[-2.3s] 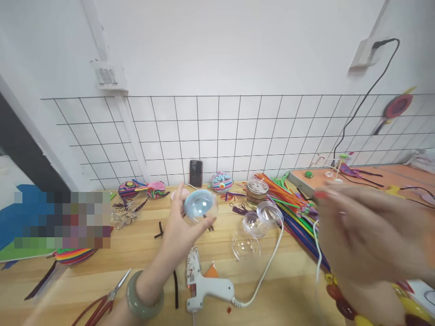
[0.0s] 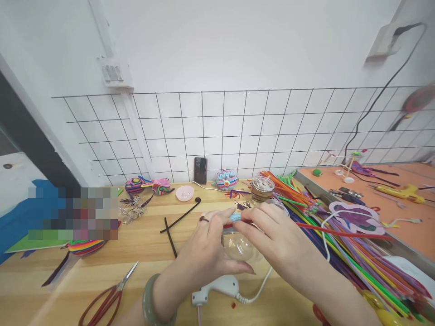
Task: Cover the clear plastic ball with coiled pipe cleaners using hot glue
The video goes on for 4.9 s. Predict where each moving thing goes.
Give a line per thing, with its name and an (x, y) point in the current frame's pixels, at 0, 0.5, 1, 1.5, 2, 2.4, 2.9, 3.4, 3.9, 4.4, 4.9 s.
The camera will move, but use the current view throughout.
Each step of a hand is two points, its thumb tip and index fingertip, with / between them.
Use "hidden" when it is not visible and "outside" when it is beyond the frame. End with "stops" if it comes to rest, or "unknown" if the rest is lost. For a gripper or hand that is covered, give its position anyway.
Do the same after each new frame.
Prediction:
clear plastic ball with light blue coil: (241, 239) (241, 239) (233, 236) (230, 245) (217, 229) (210, 219) (216, 214) (215, 213) (216, 213) (217, 211) (219, 214)
red pipe cleaner: (304, 226) (309, 228) (249, 218) (238, 227) (230, 212) (238, 221) (232, 225) (230, 220) (232, 217) (235, 213) (221, 188)
left hand: (253, 279)/(237, 220) (259, 277)/(242, 219) (247, 275)/(228, 223) (243, 295)/(213, 233) unknown
right hand: (247, 233)/(236, 229) (253, 229)/(237, 226) (271, 222)/(259, 217) (271, 231)/(248, 223) (258, 235)/(242, 222) (244, 232)/(234, 210) (234, 231)/(228, 200) (234, 231)/(225, 200) (231, 230)/(226, 197) (229, 227)/(228, 196) (237, 229)/(234, 199)

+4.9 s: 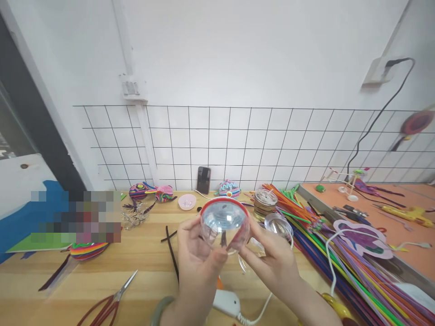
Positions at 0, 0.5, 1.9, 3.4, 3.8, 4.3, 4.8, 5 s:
clear plastic ball with light blue coil: (225, 225) (232, 232) (238, 233) (234, 244) stops
red pipe cleaner: (228, 199) (224, 222) (247, 204) (228, 258) (233, 277) (235, 273) stops
left hand: (221, 245)/(203, 220) (242, 267)/(210, 229) (248, 263)/(225, 207) (234, 270)/(232, 216) (237, 280)/(234, 228) (236, 284)/(232, 231) (236, 289)/(233, 231) (237, 291)/(234, 230)
right hand: (242, 241)/(240, 211) (239, 270)/(226, 229) (260, 219)/(233, 214) (239, 221)/(228, 254) (238, 221)/(232, 268) (238, 221)/(231, 272) (238, 222)/(230, 269) (237, 222)/(230, 266)

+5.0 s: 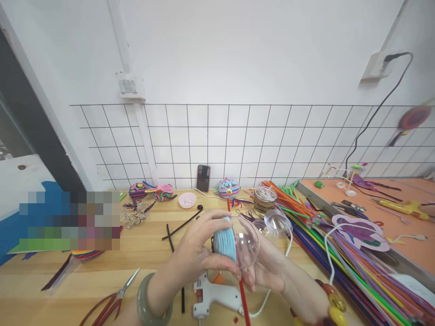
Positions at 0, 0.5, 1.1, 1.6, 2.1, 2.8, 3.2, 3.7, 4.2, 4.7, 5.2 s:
clear plastic ball with light blue coil: (236, 243) (236, 240) (238, 241) (235, 241) (206, 209) (202, 205) (180, 195) (198, 205) (202, 207) stops
red pipe cleaner: (239, 267) (241, 266) (243, 257) (243, 253) (239, 225) (238, 221) stops
white hot glue gun: (213, 294) (213, 294) (213, 294) (213, 294) (213, 294) (204, 288) (214, 255) (256, 219) (249, 221) stops
left hand: (239, 285)/(235, 226) (239, 278)/(235, 222) (241, 277)/(237, 223) (244, 272)/(232, 211) (217, 218)/(198, 193) (214, 212)/(194, 189) (194, 199)/(171, 180) (206, 212)/(197, 191) (209, 215)/(202, 194) stops
right hand: (238, 219)/(231, 261) (237, 219)/(230, 262) (240, 217)/(232, 252) (239, 215)/(220, 235) (246, 231)/(246, 233) (229, 305)/(215, 283) (230, 264)/(224, 260) (249, 233)/(250, 257) (245, 233)/(243, 247) (245, 233)/(258, 261) (245, 233)/(265, 267)

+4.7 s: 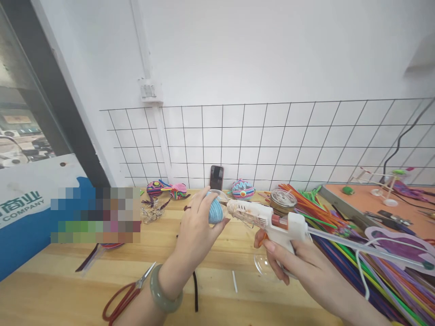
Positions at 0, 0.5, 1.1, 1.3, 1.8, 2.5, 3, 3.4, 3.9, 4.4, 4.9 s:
clear plastic ball with light blue coil: (217, 206) (217, 207) (217, 207) (218, 207) (216, 207) (217, 209) (218, 210) (216, 208) (216, 206) (227, 216) (242, 227)
white hot glue gun: (271, 225) (272, 224) (273, 224) (273, 224) (277, 222) (284, 218) (287, 218) (291, 210) (231, 247) (236, 257) (244, 275)
left hand: (224, 216)/(218, 196) (224, 217)/(218, 197) (225, 217)/(219, 197) (225, 217)/(219, 197) (225, 216)/(218, 196) (228, 220)/(218, 198) (231, 222)/(219, 199) (227, 219)/(216, 198) (227, 223)/(215, 201) (239, 237)/(228, 214) (248, 246)/(245, 224)
right hand: (263, 238)/(277, 269) (263, 237)/(285, 276) (265, 237)/(286, 277) (265, 238)/(285, 275) (269, 237)/(286, 277) (275, 232)/(265, 246) (277, 230)/(263, 238) (280, 220)/(270, 236) (243, 258)/(235, 251) unknown

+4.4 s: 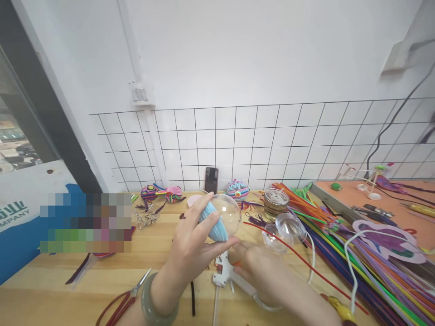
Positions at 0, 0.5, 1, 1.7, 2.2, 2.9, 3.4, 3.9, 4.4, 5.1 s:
clear plastic ball with light blue coil: (221, 217) (235, 228) (237, 230) (236, 230) (236, 230) (236, 230) (237, 230) (247, 245) (255, 256) (256, 258)
white hot glue gun: (236, 257) (258, 276) stops
left hand: (233, 237)/(221, 216) (242, 247)/(238, 224) (245, 248)/(243, 226) (242, 244)/(241, 225) (242, 243)/(240, 228) (242, 244)/(237, 229) (244, 250)/(235, 230) (261, 276)/(246, 250) (268, 288)/(254, 258) (265, 291)/(257, 261)

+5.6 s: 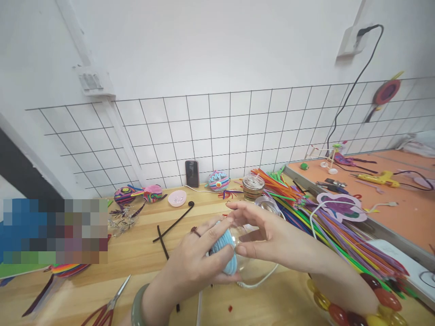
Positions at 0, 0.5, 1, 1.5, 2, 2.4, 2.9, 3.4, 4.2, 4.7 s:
clear plastic ball with light blue coil: (230, 249) (228, 245) (226, 240) (221, 232) (220, 231) (221, 231) (220, 231) (219, 231) (219, 235) (228, 242)
red pipe cleaner: hidden hidden hidden (235, 217) (300, 246) (301, 245) (302, 246) (304, 246) (254, 224) hidden
left hand: (242, 279)/(233, 249) (241, 277)/(230, 247) (239, 267)/(228, 239) (233, 260)/(220, 231) (228, 249)/(220, 228) (230, 249)/(223, 226) (231, 250)/(224, 224) (231, 250)/(220, 225) (226, 250)/(221, 242) (226, 254)/(231, 229)
right hand: (237, 250)/(225, 210) (239, 251)/(224, 210) (236, 247)/(223, 208) (236, 217)/(238, 224) (236, 234)/(221, 233) (237, 233)/(221, 233) (238, 234)/(222, 234) (237, 236)/(223, 235) (238, 223)/(234, 203) (231, 252)/(227, 197)

